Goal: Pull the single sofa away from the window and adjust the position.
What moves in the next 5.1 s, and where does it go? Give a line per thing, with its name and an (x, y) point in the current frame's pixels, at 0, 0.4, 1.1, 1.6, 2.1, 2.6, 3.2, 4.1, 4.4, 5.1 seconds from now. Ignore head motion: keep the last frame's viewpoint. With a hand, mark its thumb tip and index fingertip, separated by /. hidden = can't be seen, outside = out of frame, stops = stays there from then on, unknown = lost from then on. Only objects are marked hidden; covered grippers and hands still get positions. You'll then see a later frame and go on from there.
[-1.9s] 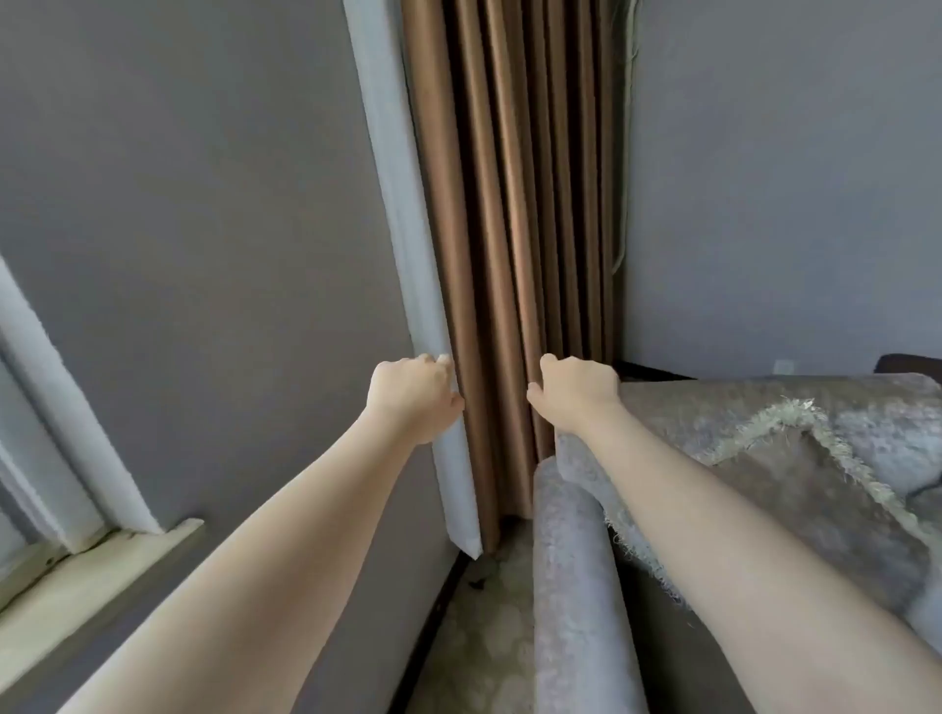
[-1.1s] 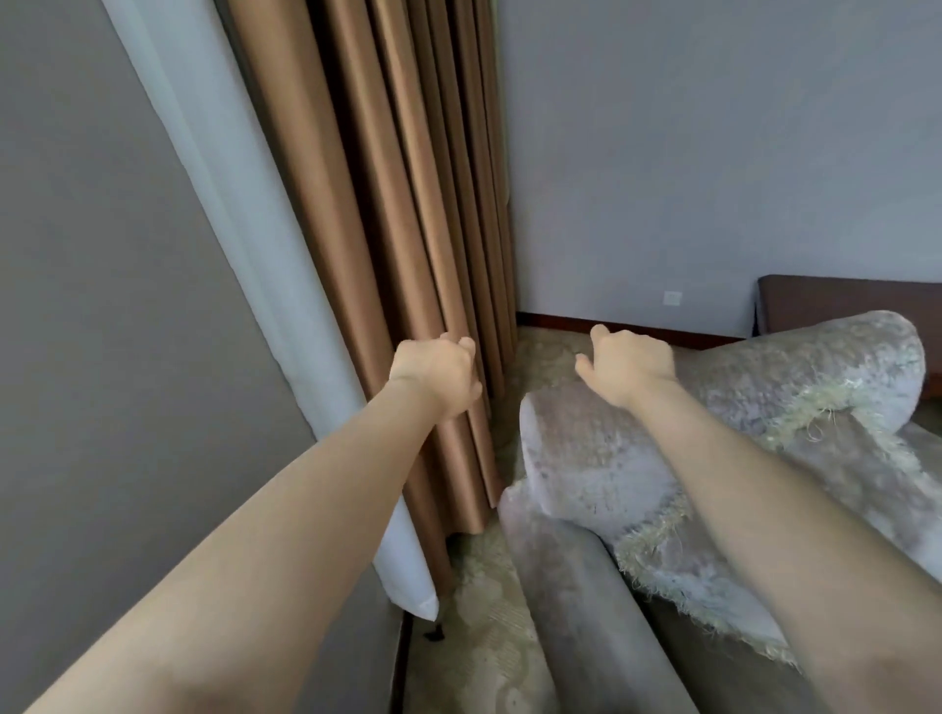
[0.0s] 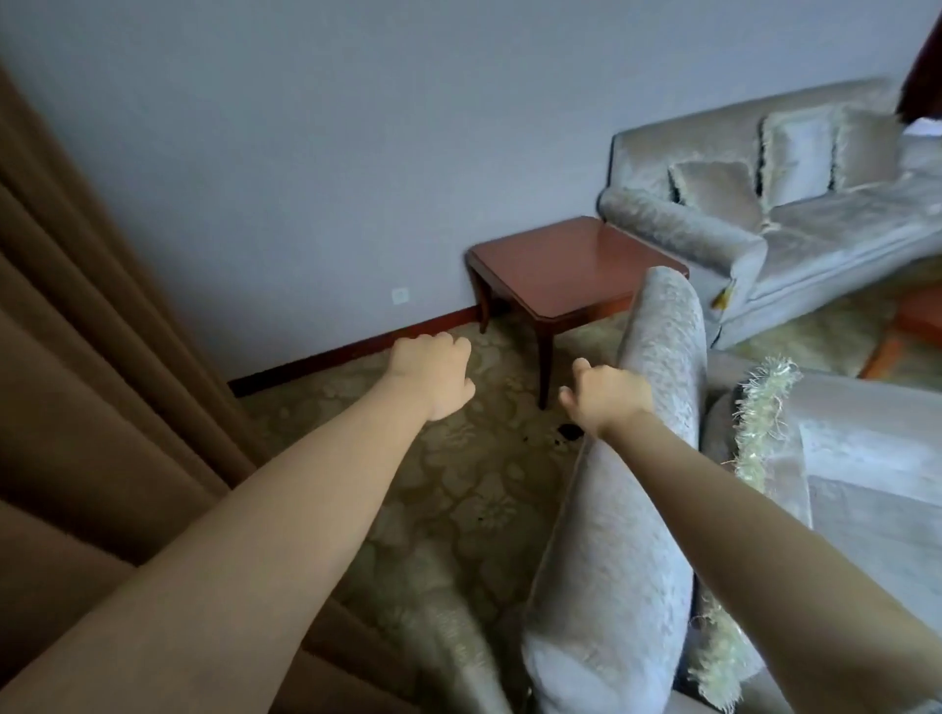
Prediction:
grey velvet armchair: (765, 530) (765, 530) (761, 568) (749, 571) (752, 558) (752, 538) (756, 577) (770, 530) (774, 521) (752, 534)
left hand: (471, 368)/(457, 348) (509, 336)/(501, 323) (653, 366)/(668, 347) (665, 384)/(683, 370) (667, 387)/(688, 371) (670, 394)/(694, 394) (649, 411)/(618, 370) (556, 556)/(537, 581) (552, 551)/(541, 589) (559, 694)/(542, 672)
right hand: (563, 379)/(581, 376) (603, 391)/(662, 381) (600, 396)/(664, 387) (601, 398)/(669, 395) (620, 398)/(666, 415) (624, 399)/(666, 415) (554, 510)/(563, 513) (559, 498)/(566, 511) (537, 522)/(559, 528) (575, 593)/(570, 581)

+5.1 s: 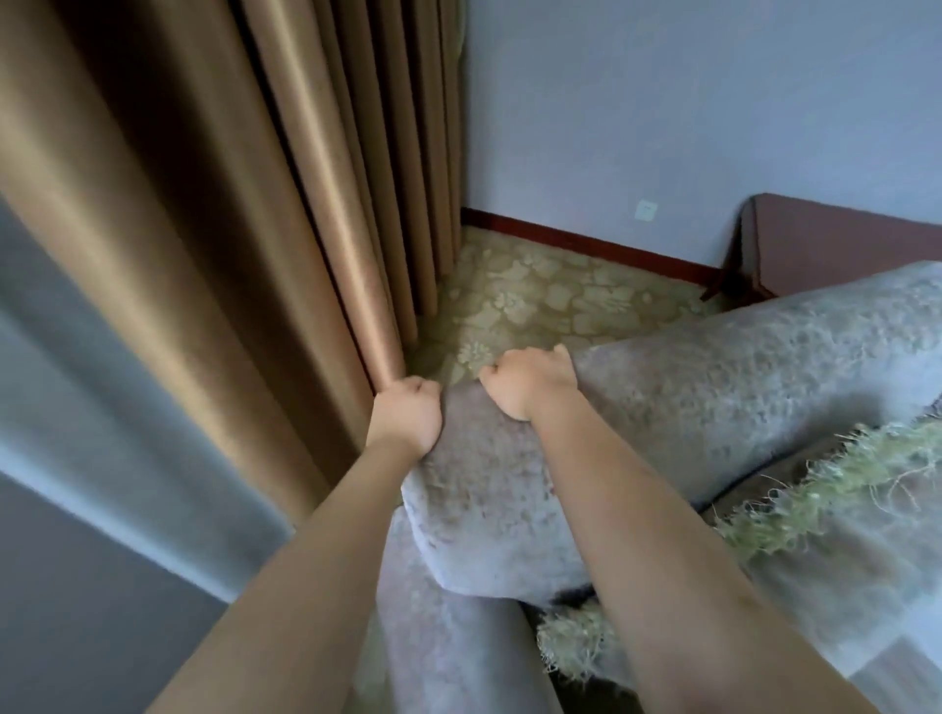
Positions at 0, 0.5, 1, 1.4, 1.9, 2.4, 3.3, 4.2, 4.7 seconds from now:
grey velvet armchair: (736, 545) (727, 586) (737, 692) outside outside outside outside outside outside
left hand: (415, 387)/(424, 383) (341, 531)/(363, 562) outside outside unknown
right hand: (486, 357)/(502, 373) (426, 484)/(450, 502) outside outside unknown

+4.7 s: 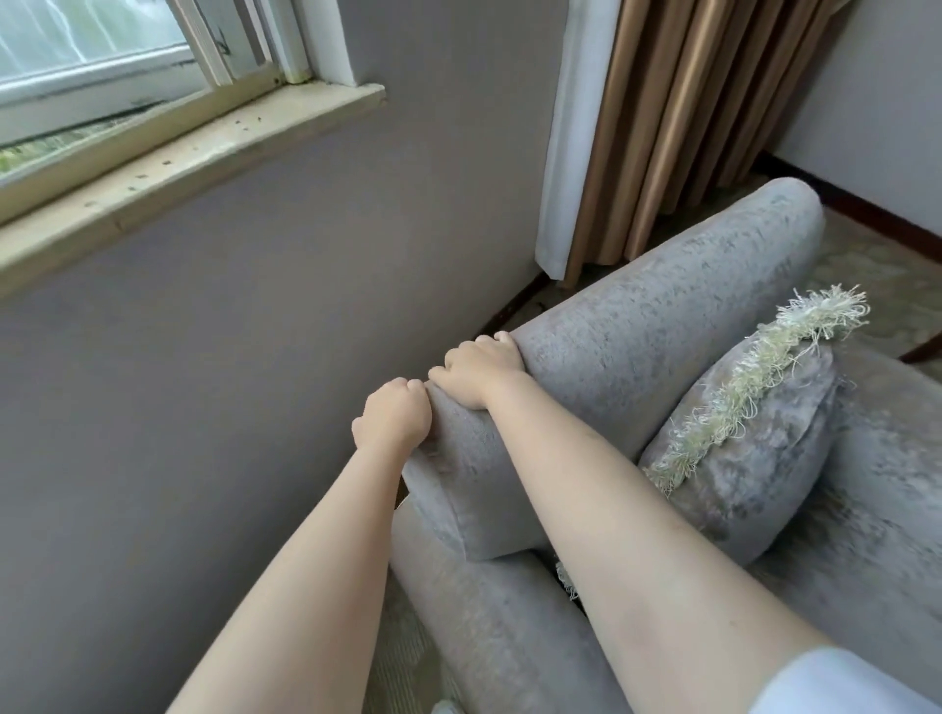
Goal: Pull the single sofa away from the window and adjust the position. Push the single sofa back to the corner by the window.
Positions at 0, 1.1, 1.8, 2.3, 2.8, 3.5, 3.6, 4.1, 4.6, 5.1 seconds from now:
grey velvet armchair: (706, 493) (664, 538) stops
left hand: (400, 390)/(414, 407) outside/(822, 623) outside outside outside outside outside outside outside outside
right hand: (436, 364)/(453, 375) outside outside outside outside outside outside outside outside outside

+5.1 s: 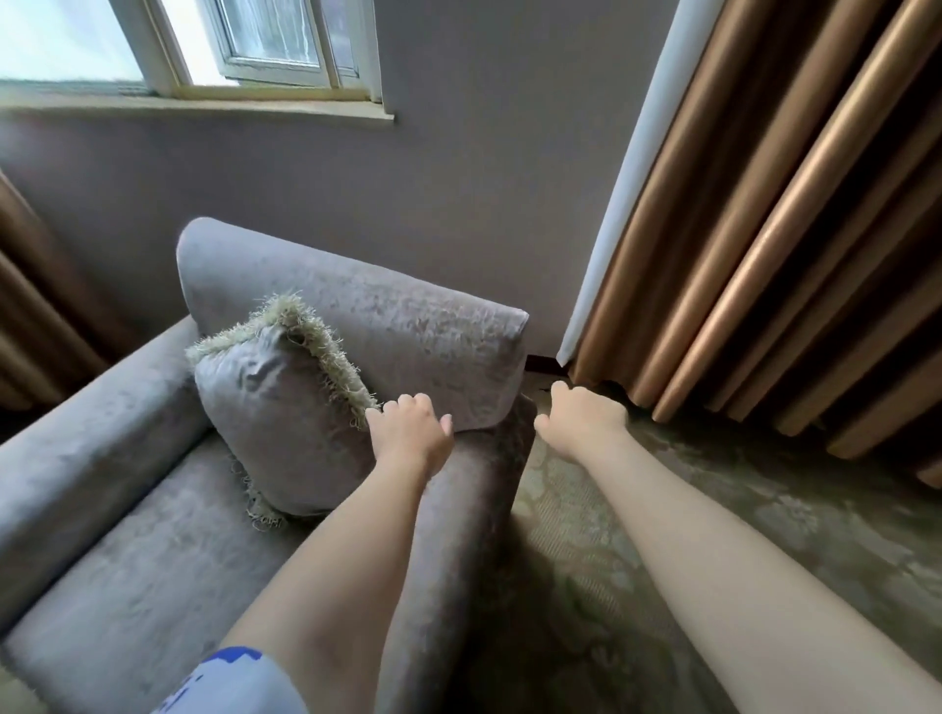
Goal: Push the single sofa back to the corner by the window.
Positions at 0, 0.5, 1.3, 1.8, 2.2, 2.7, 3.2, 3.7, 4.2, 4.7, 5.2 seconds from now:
grey velvet armchair: (280, 486) (291, 448) (316, 449) (329, 483) (336, 522) (330, 538) (291, 592) (328, 594) (354, 630) (358, 621) (350, 617)
left hand: (444, 414)/(417, 414) (492, 294)/(483, 290) (508, 321)/(493, 329) (540, 370)/(520, 376) (502, 423)/(480, 387) outside outside outside outside outside (427, 647)/(424, 675)
right hand: (550, 408)/(560, 398) (498, 299)/(504, 307) (526, 326)/(527, 339) (555, 379)/(558, 398) (545, 371)/(549, 368) (344, 709)/(339, 681) outside (325, 704)/(348, 681) outside (447, 622)/(455, 612) (437, 606)/(442, 596)

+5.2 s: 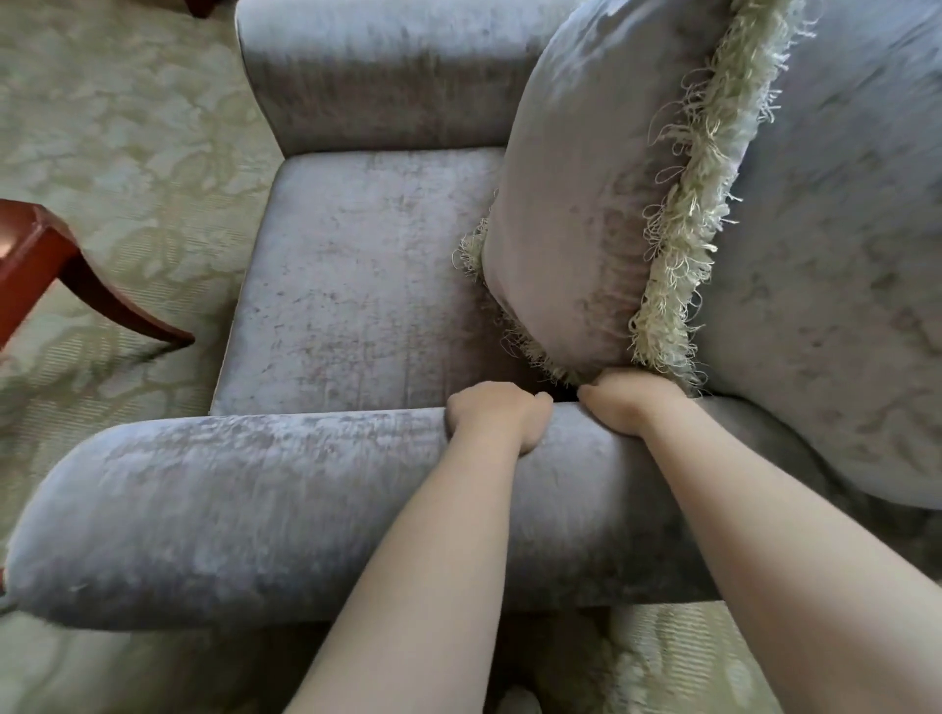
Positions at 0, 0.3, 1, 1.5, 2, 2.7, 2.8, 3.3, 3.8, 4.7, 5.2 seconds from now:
grey velvet armchair: (508, 302) (516, 302) (503, 325) (467, 345) (461, 369) (464, 395) (459, 388) (488, 383) (493, 397) (504, 419) (504, 422)
left hand: (535, 392)/(505, 414) (548, 401)/(505, 418) (457, 456)/(441, 464) (327, 453)/(321, 462) (322, 470)/(316, 465) (307, 555)/(301, 556) (325, 544)/(316, 543) (639, 532)/(571, 505) (649, 539)/(577, 515) (614, 608)/(561, 587) (606, 600)/(552, 604)
right hand: (581, 386)/(591, 394) (575, 393)/(595, 399) (532, 448)/(546, 450) (353, 452)/(391, 468) (355, 465)/(394, 458) (355, 546)/(389, 550) (432, 545)/(458, 544) (651, 480)/(671, 474) (644, 492)/(669, 473) (623, 577)/(643, 558) (612, 574)/(636, 552)

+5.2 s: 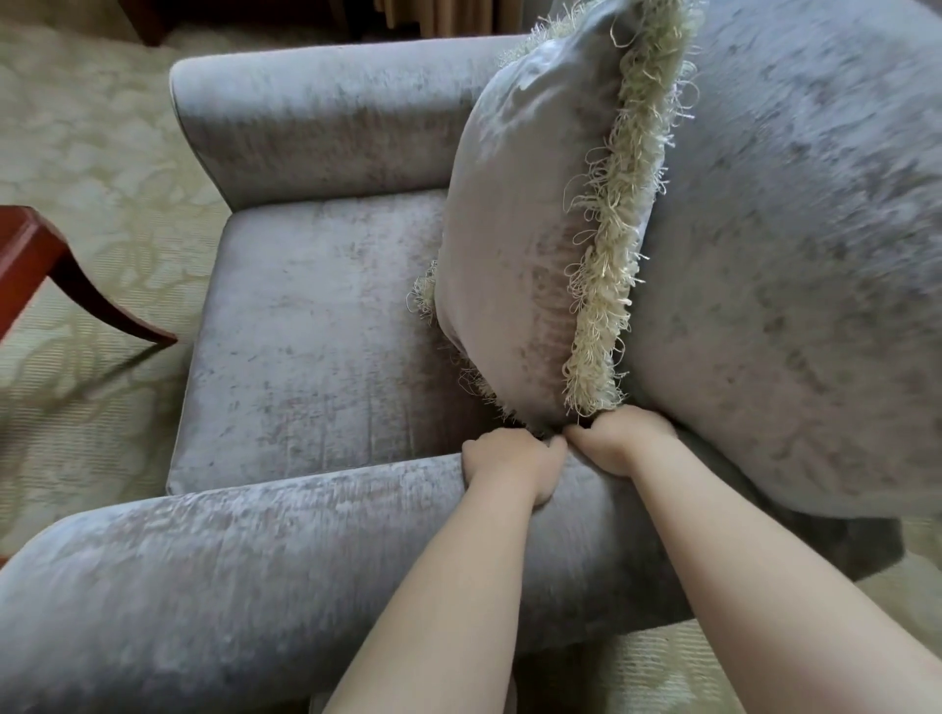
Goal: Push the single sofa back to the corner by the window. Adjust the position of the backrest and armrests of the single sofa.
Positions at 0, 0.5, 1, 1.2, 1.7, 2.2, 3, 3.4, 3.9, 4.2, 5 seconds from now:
grey velvet armchair: (471, 331) (466, 360) (463, 358) (452, 353) (397, 352) (381, 376) (455, 357) (480, 356) (478, 383) (479, 389) (470, 375)
left hand: (558, 431)/(521, 456) (555, 449)/(520, 459) (548, 482)/(516, 486) (491, 473)/(470, 475) (252, 489)/(250, 506) (248, 507)/(246, 523) (263, 505)/(240, 500) (582, 500)/(526, 494) (574, 485)/(531, 497) (567, 497)/(532, 510) (562, 527)/(529, 534)
right hand: (563, 421)/(583, 414) (565, 435)/(595, 432) (573, 471)/(600, 485) (574, 497)/(601, 483) (268, 494)/(300, 505) (279, 502)/(323, 518) (318, 524)/(347, 517) (623, 487)/(630, 486) (595, 470)/(602, 470) (594, 481)/(604, 475) (598, 515)/(619, 519)

